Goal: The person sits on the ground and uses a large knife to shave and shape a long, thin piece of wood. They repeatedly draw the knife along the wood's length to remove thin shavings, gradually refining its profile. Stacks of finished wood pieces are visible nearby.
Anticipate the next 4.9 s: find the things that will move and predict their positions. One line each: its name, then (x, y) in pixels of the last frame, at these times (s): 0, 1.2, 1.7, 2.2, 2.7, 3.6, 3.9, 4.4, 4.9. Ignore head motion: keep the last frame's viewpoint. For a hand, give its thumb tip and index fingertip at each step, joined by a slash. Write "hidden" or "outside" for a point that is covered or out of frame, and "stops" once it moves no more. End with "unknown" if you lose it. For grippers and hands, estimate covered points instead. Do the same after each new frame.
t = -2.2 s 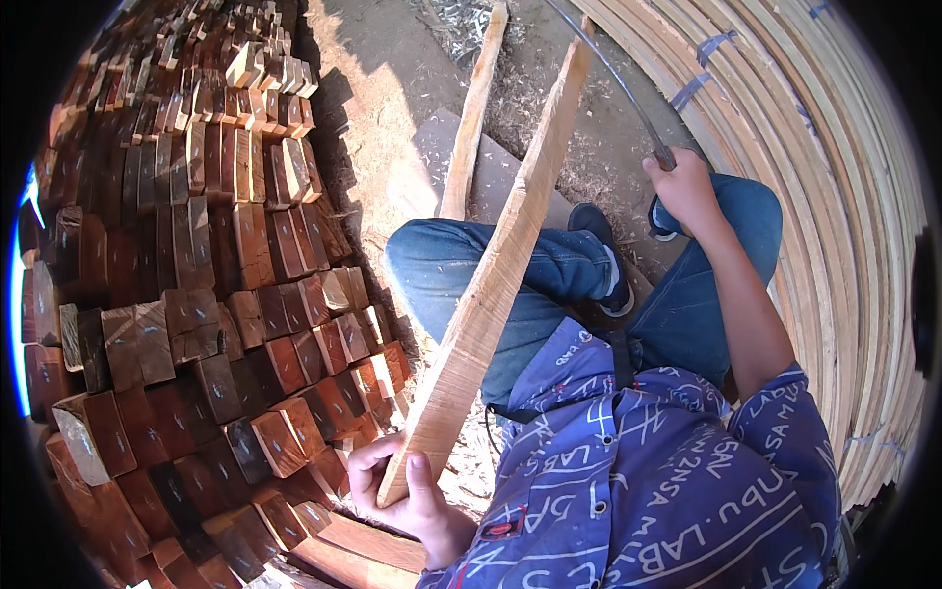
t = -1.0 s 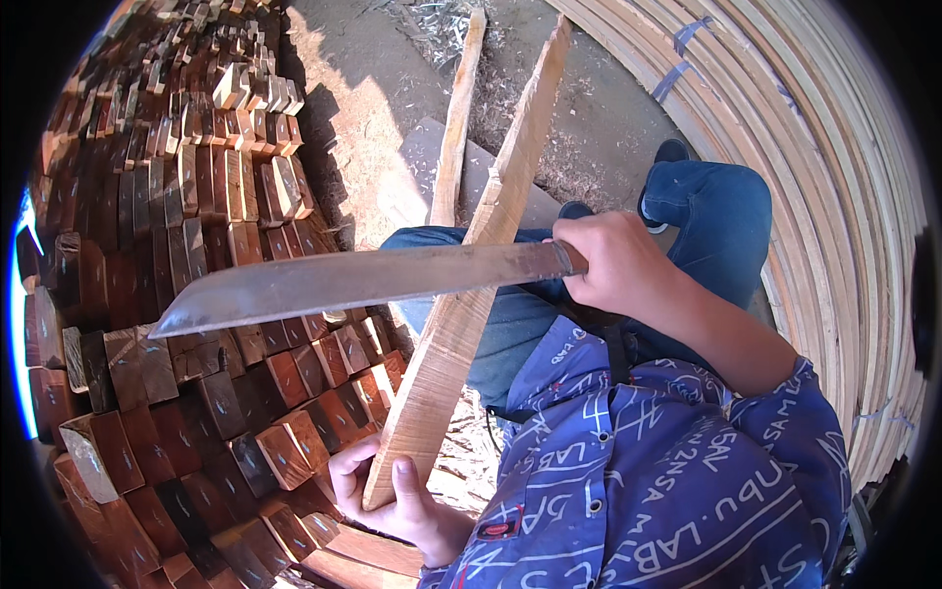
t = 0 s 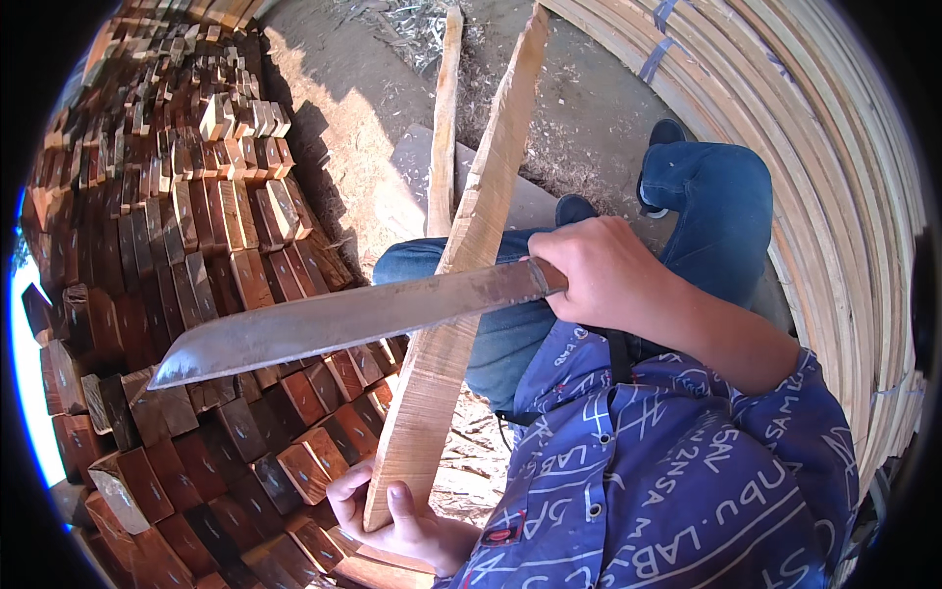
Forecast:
large machete knife: (386, 311) (444, 177) (430, 191) (435, 193) (560, 64) (427, 186) (398, 298) (410, 249) (512, 85)
left hand: (393, 490)/(361, 478) (400, 490)/(366, 480) (391, 482)/(361, 475) (381, 476)/(357, 470) (385, 481)/(358, 472) (381, 487)/(349, 481) (385, 478)/(359, 473) (387, 486)/(352, 474) (376, 487)/(343, 482)
right hand: (554, 268)/(554, 250) (581, 207)/(584, 194) (572, 218)/(573, 206) (575, 219)/(577, 206) (623, 139)/(633, 140) (570, 225)/(572, 210) (560, 273)/(561, 257) (568, 229)/(572, 214) (594, 180)/(621, 191)

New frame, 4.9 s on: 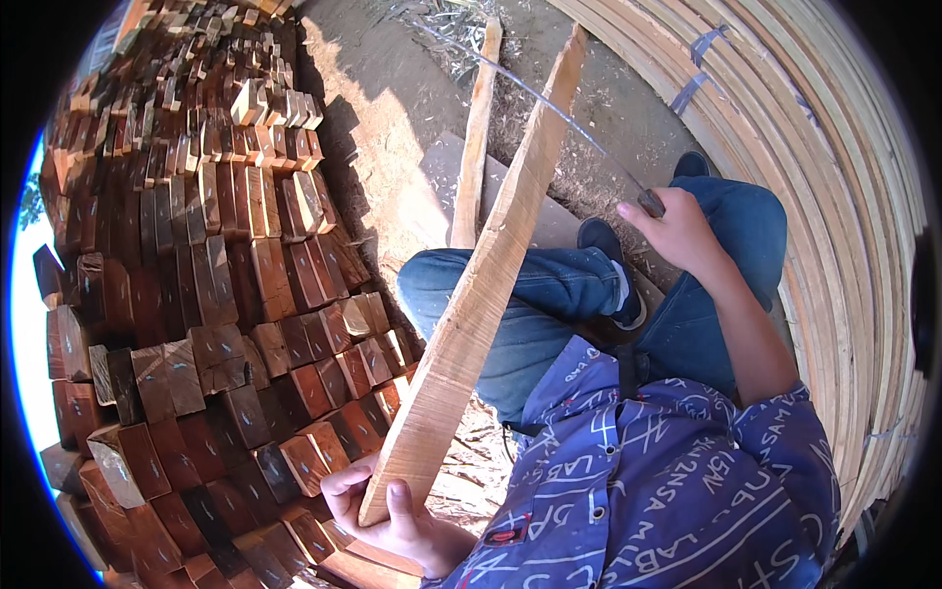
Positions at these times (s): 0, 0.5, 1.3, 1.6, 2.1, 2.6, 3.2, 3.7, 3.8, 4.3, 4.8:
large machete knife: (552, 109) (402, 299) (456, 232) (418, 296) (497, 115) (501, 179) (447, 244) (450, 218) (447, 220) (580, 108) (598, 105)
long tapered wooden slat: (490, 277) (505, 295) (489, 298) (491, 306) (499, 284) (512, 291) (506, 294) (499, 294) (489, 292) (490, 280) (496, 267)
left hand: (392, 483)/(357, 476) (429, 494)/(377, 486) (412, 468)/(383, 464) (423, 479)/(386, 474) (412, 482)/(380, 482) (430, 482)/(396, 481) (423, 466)/(400, 466) (418, 470)/(390, 468) (403, 461)/(381, 461) (400, 460)/(378, 459) (418, 464)/(376, 465)
right hand: (621, 209)/(645, 221) (536, 318)/(578, 294) (588, 285)/(596, 270) (590, 285)/(597, 272) (603, 241)/(623, 239) (613, 255)/(618, 242) (587, 259)/(589, 249) (581, 261)/(584, 247) (577, 261)/(580, 247) (647, 192)/(650, 188) (637, 185)/(651, 188)

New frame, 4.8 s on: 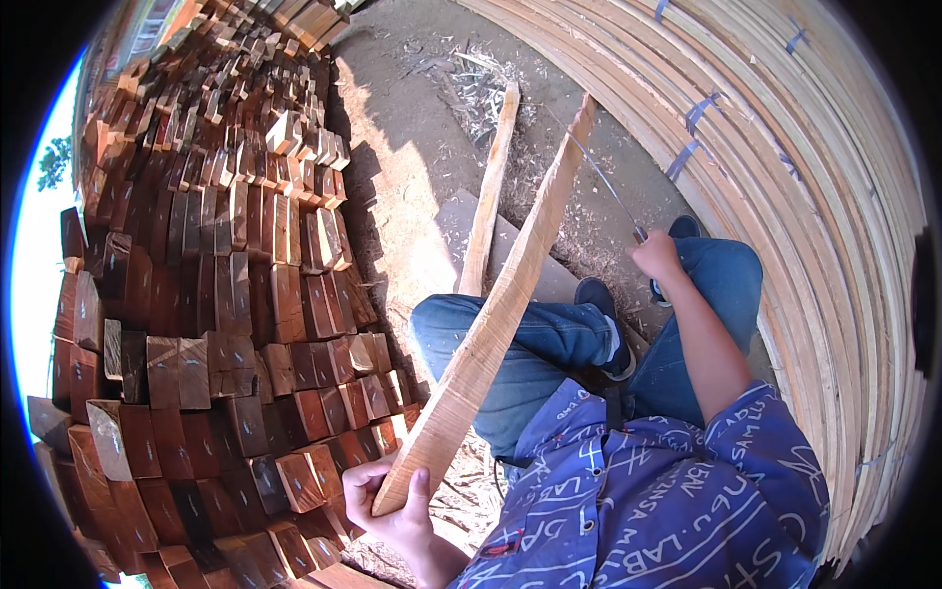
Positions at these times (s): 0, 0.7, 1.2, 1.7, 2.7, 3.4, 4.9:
large machete knife: (601, 174) (596, 178) (597, 216) (457, 287) (429, 325) (469, 276) (530, 232)
long tapered wooden slat: (503, 306) (484, 346) (497, 374) (493, 383) (506, 387) (472, 414) (453, 404)
left hand: (422, 471)/(382, 470) (377, 514)/(344, 515) (436, 516)/(415, 497) (448, 527)/(427, 518) (482, 540)/(454, 539) (459, 526)/(436, 518) (442, 527)/(418, 514)
right hand: (631, 247)/(643, 250) (633, 248)/(646, 249) (613, 301)/(629, 309) (575, 338)/(590, 331) (581, 361)/(594, 350) (587, 324)/(603, 321) (615, 308)/(633, 306)

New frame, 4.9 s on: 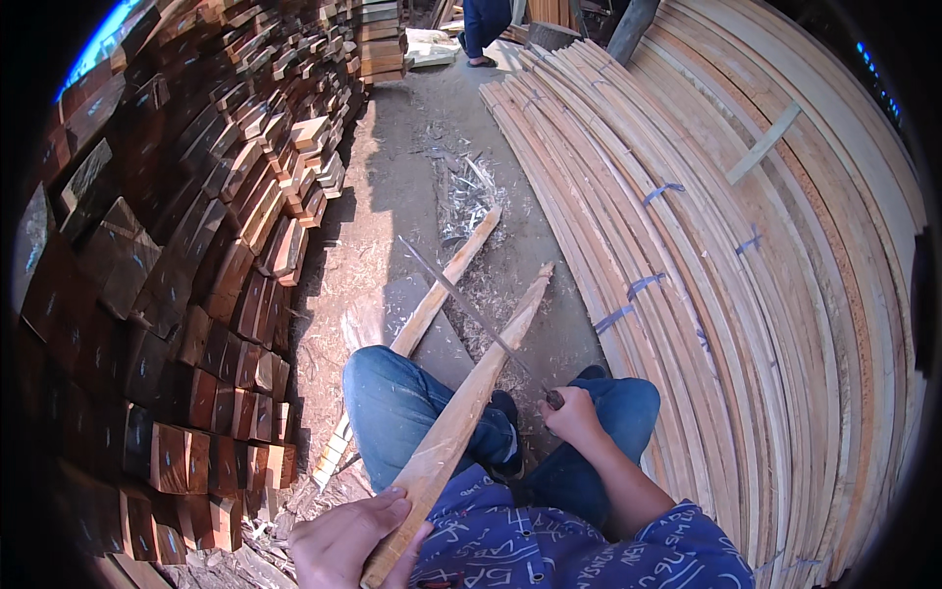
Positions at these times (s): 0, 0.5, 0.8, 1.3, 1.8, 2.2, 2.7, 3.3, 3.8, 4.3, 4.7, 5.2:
large machete knife: (486, 327) (543, 317) (441, 314) (418, 345) (515, 322) (479, 336) (544, 314) (512, 309) (495, 324) (511, 323) (473, 332) (465, 331)
long tapered wooden slat: (471, 398) (474, 399) (487, 365) (472, 396) (471, 394) (491, 383) (482, 384) (488, 392) (505, 391) (493, 393) (491, 384) (503, 384)
left hand: (414, 522)/(402, 499) (426, 523)/(413, 505) (432, 514)/(422, 486) (396, 520)/(390, 502) (416, 521)/(409, 498) (415, 525)/(413, 506) (396, 513)/(389, 495) (406, 521)/(400, 503) (421, 520)/(413, 505) (409, 525)/(404, 506) (402, 509)/(394, 487) (411, 514)/(406, 492)
right hand: (535, 406)/(549, 409) (558, 389)/(570, 391) (514, 416)/(529, 418) (503, 430)/(512, 426) (533, 408)/(546, 410) (551, 388)/(555, 382) (566, 370)/(572, 367) (543, 381)/(556, 382) (527, 410)/(524, 428) (547, 398)/(548, 411) (527, 407)/(532, 417) (528, 414)/(529, 433)

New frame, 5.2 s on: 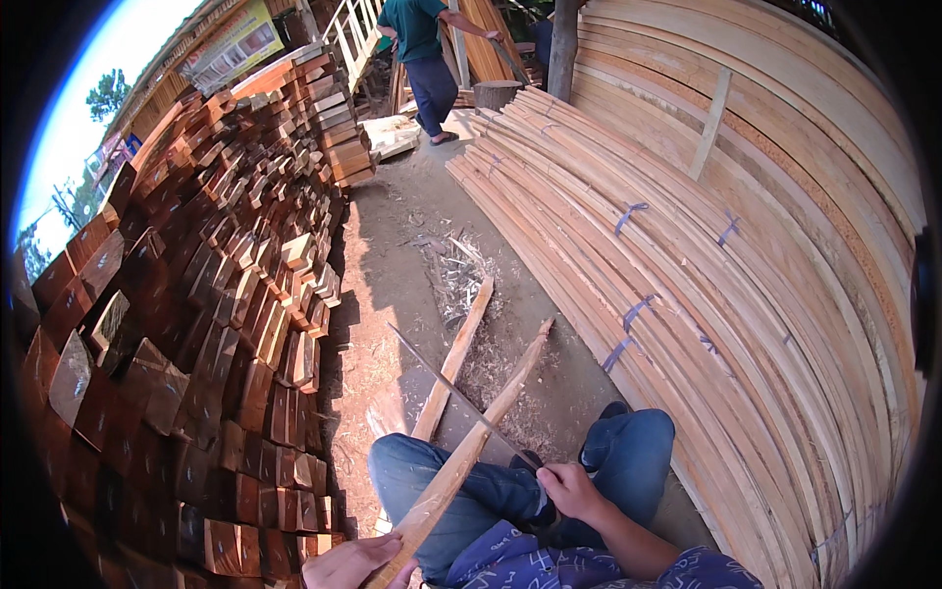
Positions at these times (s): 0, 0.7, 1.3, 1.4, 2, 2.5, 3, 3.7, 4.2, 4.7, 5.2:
large machete knife: (468, 403) (488, 395) (438, 416) (449, 408) (435, 423) (434, 396) (562, 366) (574, 382) (466, 381) (401, 405) (401, 424)
long tapered wooden slat: (468, 448) (457, 452) (467, 452) (464, 455) (458, 462) (440, 445) (401, 443) (389, 449) (415, 438) (424, 447) (452, 454)
left hand: (404, 558)/(398, 541) (385, 558)/(378, 541) (397, 553)/(387, 534) (393, 557)/(385, 539) (412, 567)/(390, 548) (387, 547)/(383, 533) (347, 524)/(324, 516) (368, 527)/(345, 519) (376, 539)/(366, 520) (360, 534)/(349, 524) (391, 568)/(377, 556)
right hand: (540, 466)/(548, 483) (543, 452)/(553, 461) (520, 469)/(533, 472) (524, 463)/(538, 467) (524, 470)/(543, 475) (517, 465)/(531, 472) (558, 430)/(571, 439) (571, 446)/(582, 448) (525, 432)/(535, 432) (495, 461)/(511, 461) (496, 484)/(505, 482)

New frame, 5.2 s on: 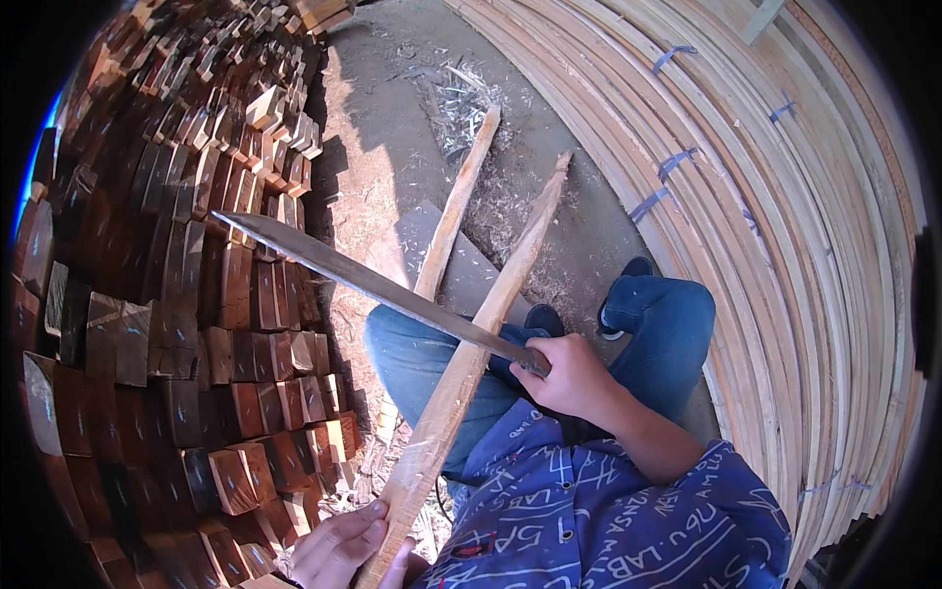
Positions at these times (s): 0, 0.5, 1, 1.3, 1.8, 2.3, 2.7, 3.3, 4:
large machete knife: (397, 297) (415, 322) (397, 363) (547, 256) (407, 327) (440, 335) (483, 309) (452, 327) (436, 357)
long tapered wooden slat: (469, 358) (513, 342) (511, 365) (513, 365) (529, 334) (520, 346) (507, 343) stops
left hand: (403, 537)/(383, 521) (437, 552)/(437, 545) (446, 544)/(442, 540) (454, 544)/(449, 542) (479, 567)/(458, 550) (460, 553)/(447, 548) (446, 552)/(429, 541) (425, 551)/(421, 542) (432, 561)/(424, 542)
right hand: (520, 371)/(530, 367) (552, 397)/(568, 390) (545, 413)/(554, 401) (603, 339)/(613, 338) (549, 378)/(552, 369) (572, 390)/(576, 386) (589, 378)/(590, 370) (570, 392)/(573, 382) (572, 388)/(578, 379)

